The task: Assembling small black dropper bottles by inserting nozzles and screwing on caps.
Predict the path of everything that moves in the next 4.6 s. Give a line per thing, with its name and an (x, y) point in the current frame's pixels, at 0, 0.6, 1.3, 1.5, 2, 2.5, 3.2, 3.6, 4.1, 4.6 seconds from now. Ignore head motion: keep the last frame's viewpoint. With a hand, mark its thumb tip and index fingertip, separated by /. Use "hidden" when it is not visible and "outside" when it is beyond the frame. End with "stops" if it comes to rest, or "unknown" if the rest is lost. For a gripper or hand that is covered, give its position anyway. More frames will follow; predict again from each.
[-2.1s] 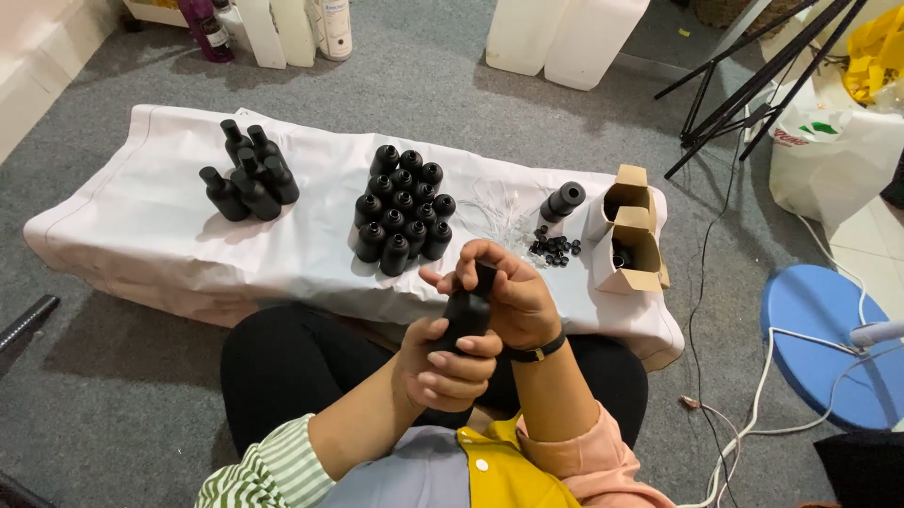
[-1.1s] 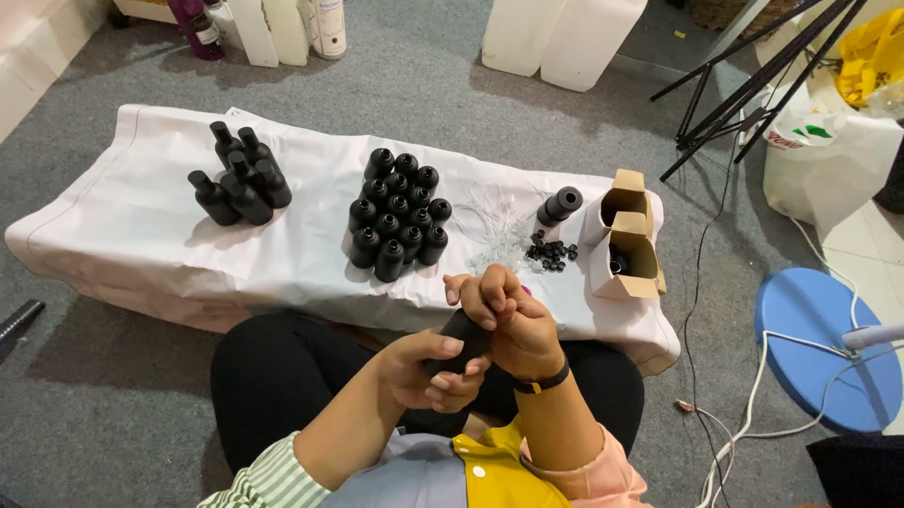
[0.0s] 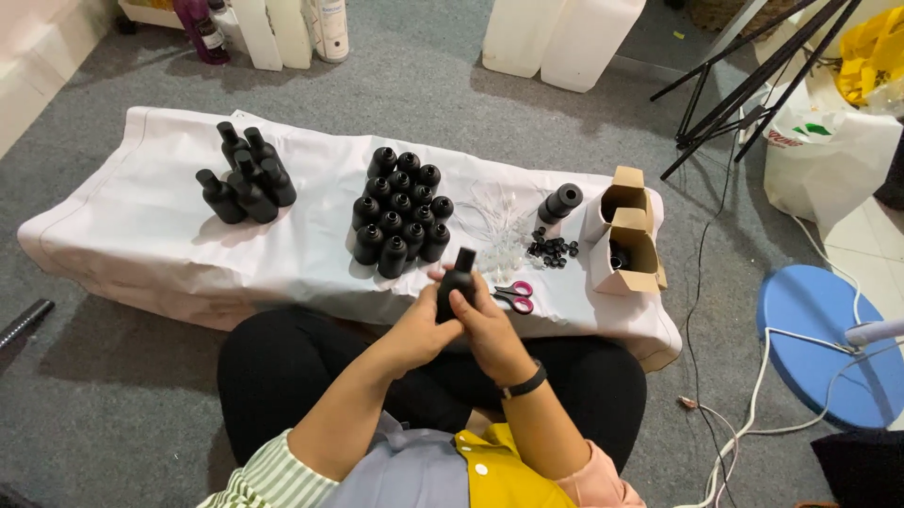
black bottle with cap: (455, 291) (452, 308) (476, 326) (476, 320) (485, 312) (492, 326) (474, 305) (464, 311) (464, 332) (463, 320)
left hand: (467, 324)/(455, 297) (459, 271)/(468, 260) (491, 279)/(502, 269) (484, 268)/(497, 256) (488, 248)/(508, 262) (481, 256)/(505, 270) (484, 259)/(503, 258) (485, 238)/(489, 262) (484, 239)/(471, 284) (440, 233)/(474, 245)
right hand: (454, 288)/(449, 265) (434, 320)/(444, 304) (478, 319)/(469, 310) (477, 313)/(468, 306) (474, 309)/(473, 294) (516, 312)/(471, 310) (452, 311)/(462, 305) (433, 313)/(460, 293) (430, 354)/(445, 324) (441, 336)/(440, 311)

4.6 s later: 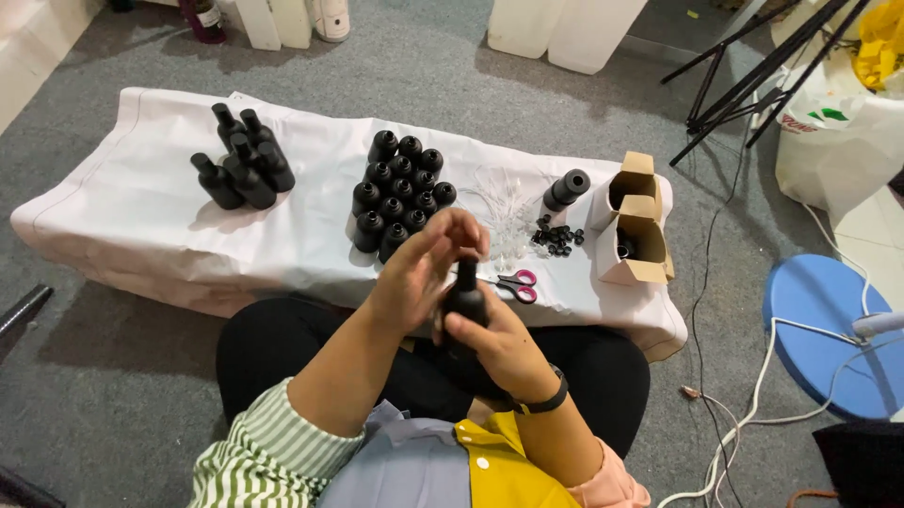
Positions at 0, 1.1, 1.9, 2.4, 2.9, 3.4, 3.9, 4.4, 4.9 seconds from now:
black bottle with cap: (463, 306) (461, 312) (461, 301) (446, 333) (450, 292) (445, 327) (446, 298) (439, 325) (434, 339)
left hand: (440, 217)/(475, 230) (466, 309)/(465, 342) (477, 334)/(460, 327) (458, 368)/(452, 366) (479, 315)/(457, 288) (457, 347)/(466, 353) (458, 324)/(458, 307) (461, 318)/(455, 336) (458, 339)/(453, 355)
right hand: (441, 322)/(440, 297) (492, 252)/(507, 290) (490, 250)/(506, 295) (454, 307)/(477, 318) (457, 253)/(476, 275) (460, 276)/(468, 295) (462, 255)/(468, 276) (461, 268)/(480, 289) (465, 281)/(474, 309)

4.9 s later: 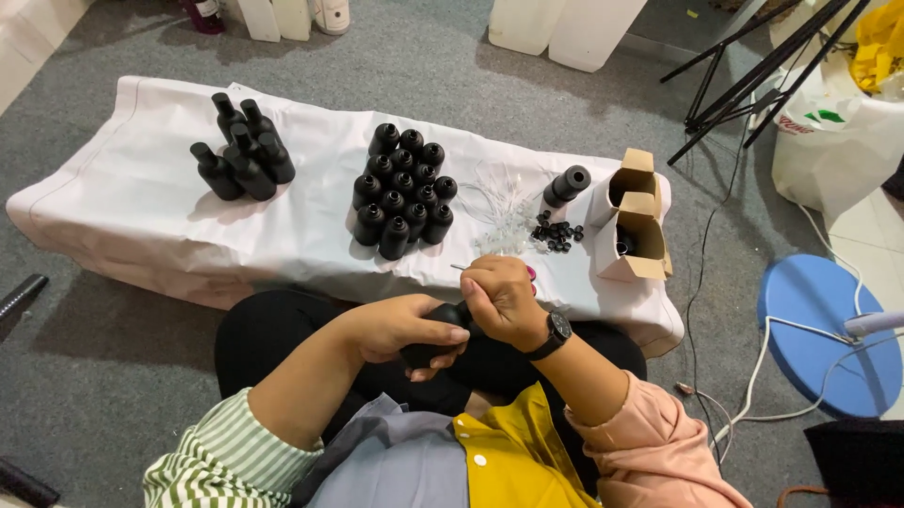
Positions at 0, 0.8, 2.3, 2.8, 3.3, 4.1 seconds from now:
black bottle with cap: (436, 333) (433, 272) (222, 188) (227, 189) stops
left hand: (460, 333)/(455, 349) (459, 292)/(439, 270) (247, 198)/(201, 190) (243, 213)/(203, 197) (237, 223)/(205, 202) (238, 226)/(205, 204)
right hand: (468, 275)/(476, 303) (494, 229)/(470, 254) (432, 255)/(445, 245) (448, 249)/(455, 235) (490, 222)/(489, 206) (496, 210)/(496, 206)

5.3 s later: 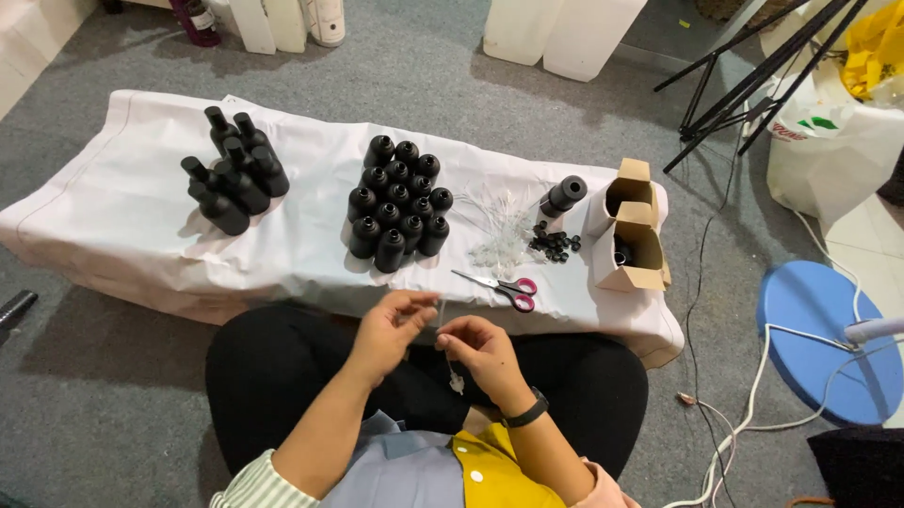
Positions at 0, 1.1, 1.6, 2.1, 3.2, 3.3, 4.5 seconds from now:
pink and black scissors: (503, 288) (506, 286) (507, 287) (517, 290) (506, 298) (507, 297) (501, 308)
clear nozzle with thin tube: (449, 356) (428, 320) (422, 312) (418, 239) (415, 300) (416, 302) (403, 310)
left hand: (437, 313)/(438, 297) (404, 299)/(406, 294) (393, 291)/(399, 284) (418, 244)/(420, 235) (425, 248)/(429, 242) stops
right hand: (440, 338)/(442, 331) (527, 303)/(527, 288) (524, 299)/(528, 292) (499, 323)/(501, 310) (486, 323)/(490, 316) (487, 322)/(490, 316) (481, 331)/(487, 319)

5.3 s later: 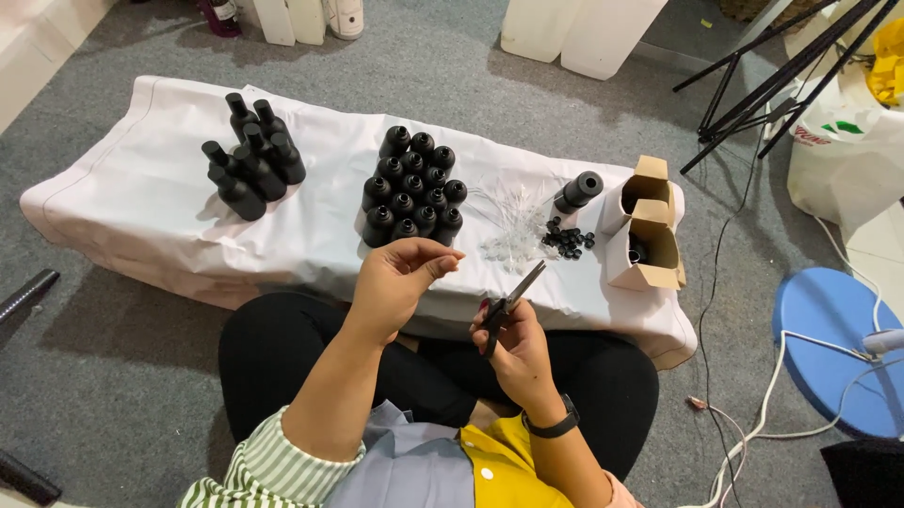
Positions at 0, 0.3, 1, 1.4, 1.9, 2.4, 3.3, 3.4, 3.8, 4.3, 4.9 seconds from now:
pink and black scissors: (504, 306) (504, 305) (518, 301) (516, 283) (487, 288) stops
clear nozzle with thin tube: (435, 274) (441, 268) (436, 301) (440, 303) (460, 263) (466, 269) (470, 276) stops
left hand: (459, 258)/(459, 253) (456, 259)/(452, 245) (455, 256)/(455, 254) (455, 249)/(462, 242) (476, 263)/(468, 249) (485, 275)/(478, 258) (488, 284)/(481, 263) stops
right hand: (471, 328)/(486, 317) (470, 329)/(487, 319) (484, 325)/(495, 301) (501, 313)/(500, 301) (463, 327)/(479, 307) (461, 329)/(480, 310) stops

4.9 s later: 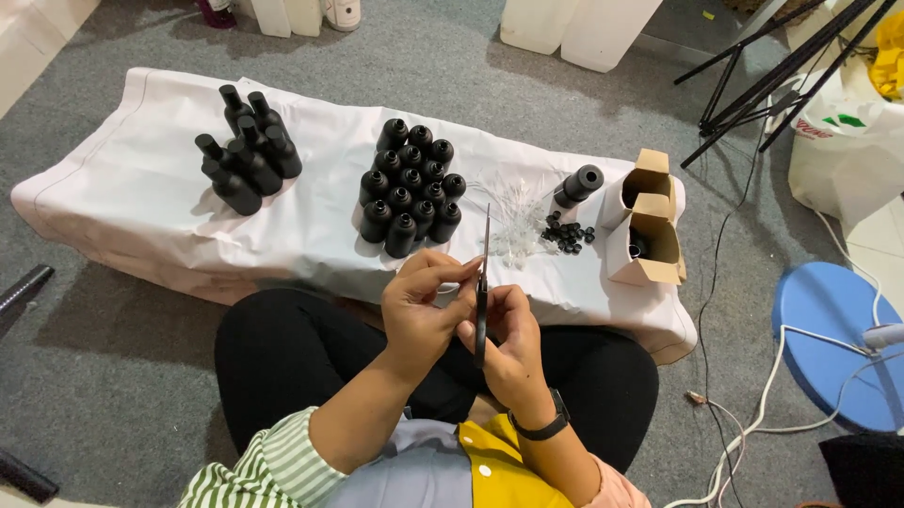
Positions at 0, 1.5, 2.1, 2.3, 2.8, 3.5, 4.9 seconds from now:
pink and black scissors: (483, 285) (486, 288) (496, 284) (498, 284) (500, 283) (541, 263) (517, 273)
clear nozzle with thin tube: (468, 272) (469, 277) (479, 271) (480, 271) (483, 270) (432, 248) (465, 329)
left hand: (486, 285)/(477, 263) (484, 287)/(479, 269) (492, 277)/(489, 261) (495, 277)/(492, 261) (498, 276)/(494, 261) (441, 246)/(439, 230) (439, 261)/(434, 256)
right hand: (459, 322)/(478, 311) (464, 320)/(485, 320) (475, 307)/(494, 314) (476, 306)/(494, 314) (477, 305)/(495, 315) (524, 285)/(544, 287) (469, 334)/(466, 333)

